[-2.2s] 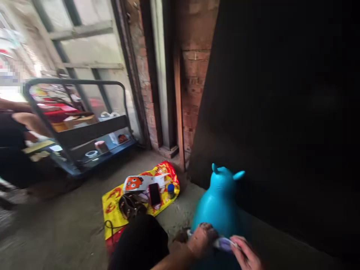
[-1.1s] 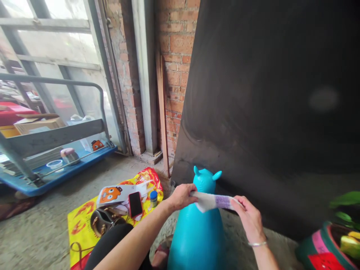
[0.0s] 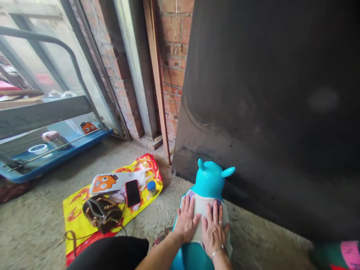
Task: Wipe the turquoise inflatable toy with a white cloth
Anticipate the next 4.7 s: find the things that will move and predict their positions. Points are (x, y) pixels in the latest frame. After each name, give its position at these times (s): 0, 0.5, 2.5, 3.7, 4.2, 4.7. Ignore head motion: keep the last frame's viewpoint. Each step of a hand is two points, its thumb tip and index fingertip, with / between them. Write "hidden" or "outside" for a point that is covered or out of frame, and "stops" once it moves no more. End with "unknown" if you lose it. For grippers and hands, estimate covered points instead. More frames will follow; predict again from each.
white cloth with purple stripes: (202, 218) (201, 225) (198, 238) (196, 221) (200, 218) (204, 215)
left hand: (198, 215)/(193, 199) (194, 222)/(191, 207) (183, 231)/(180, 220) (181, 225)/(179, 216) unknown

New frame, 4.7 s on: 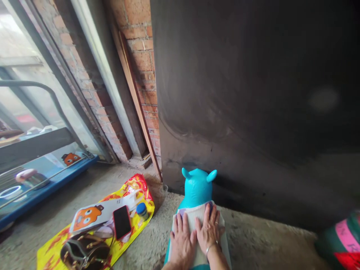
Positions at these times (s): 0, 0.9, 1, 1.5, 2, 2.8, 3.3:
white cloth with purple stripes: (197, 229) (204, 239) (202, 227) (203, 244) (201, 253) (194, 189) (195, 186)
left hand: (191, 231)/(184, 216) (201, 248)/(195, 226) (203, 233)/(195, 214) (207, 263)/(204, 233) (199, 267)/(195, 239) unknown
right hand: (199, 218)/(208, 206) (210, 231)/(217, 221) (209, 214)/(213, 205) (213, 254)/(213, 242) unknown

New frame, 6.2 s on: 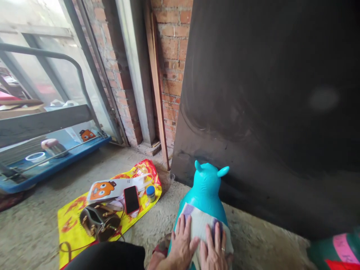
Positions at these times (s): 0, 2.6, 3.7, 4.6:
white cloth with purple stripes: (201, 231) (194, 260) (195, 244) (202, 264)
left hand: (197, 238)/(189, 218) outside/(174, 255) unknown
right hand: (203, 241)/(207, 227) outside/(188, 256) (194, 260)/(190, 239) outside/(221, 265)

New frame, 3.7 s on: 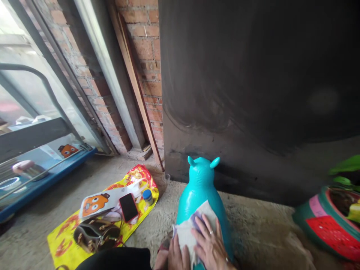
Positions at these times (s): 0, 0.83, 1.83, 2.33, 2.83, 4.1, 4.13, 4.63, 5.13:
white cloth with purple stripes: (195, 233) (204, 250) (207, 218) (209, 233) (203, 228) (203, 234) (205, 237) (204, 197) (200, 228)
right hand: (196, 248)/(190, 230) (209, 259)/(221, 246) (215, 223)/(214, 216) (218, 237)/(219, 232) (211, 224)/(215, 215) unknown

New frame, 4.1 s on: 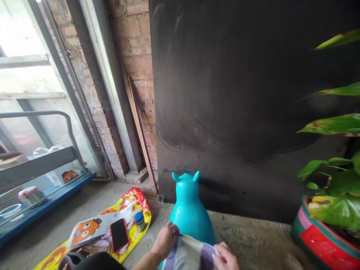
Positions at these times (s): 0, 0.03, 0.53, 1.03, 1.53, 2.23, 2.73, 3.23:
white cloth with purple stripes: (190, 254) (190, 253) (186, 208) (187, 246) (190, 229) (189, 244) (190, 224) (188, 251)
left hand: (173, 237)/(179, 234) (172, 236)/(178, 233) (164, 219)/(169, 217) (172, 243)/(173, 233) (185, 227)/(179, 216) (183, 246)/(178, 234) (179, 222)/(176, 216) (174, 254)/(171, 246)

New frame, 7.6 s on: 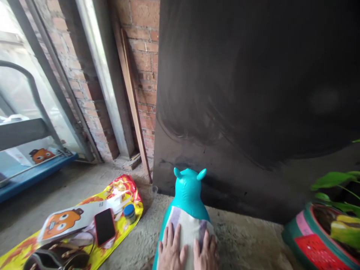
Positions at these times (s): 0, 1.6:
white cloth with purple stripes: (189, 235) (186, 264)
left hand: (182, 247)/(178, 227) outside/(169, 260)
right hand: (197, 240)/(205, 231) outside/(206, 257)

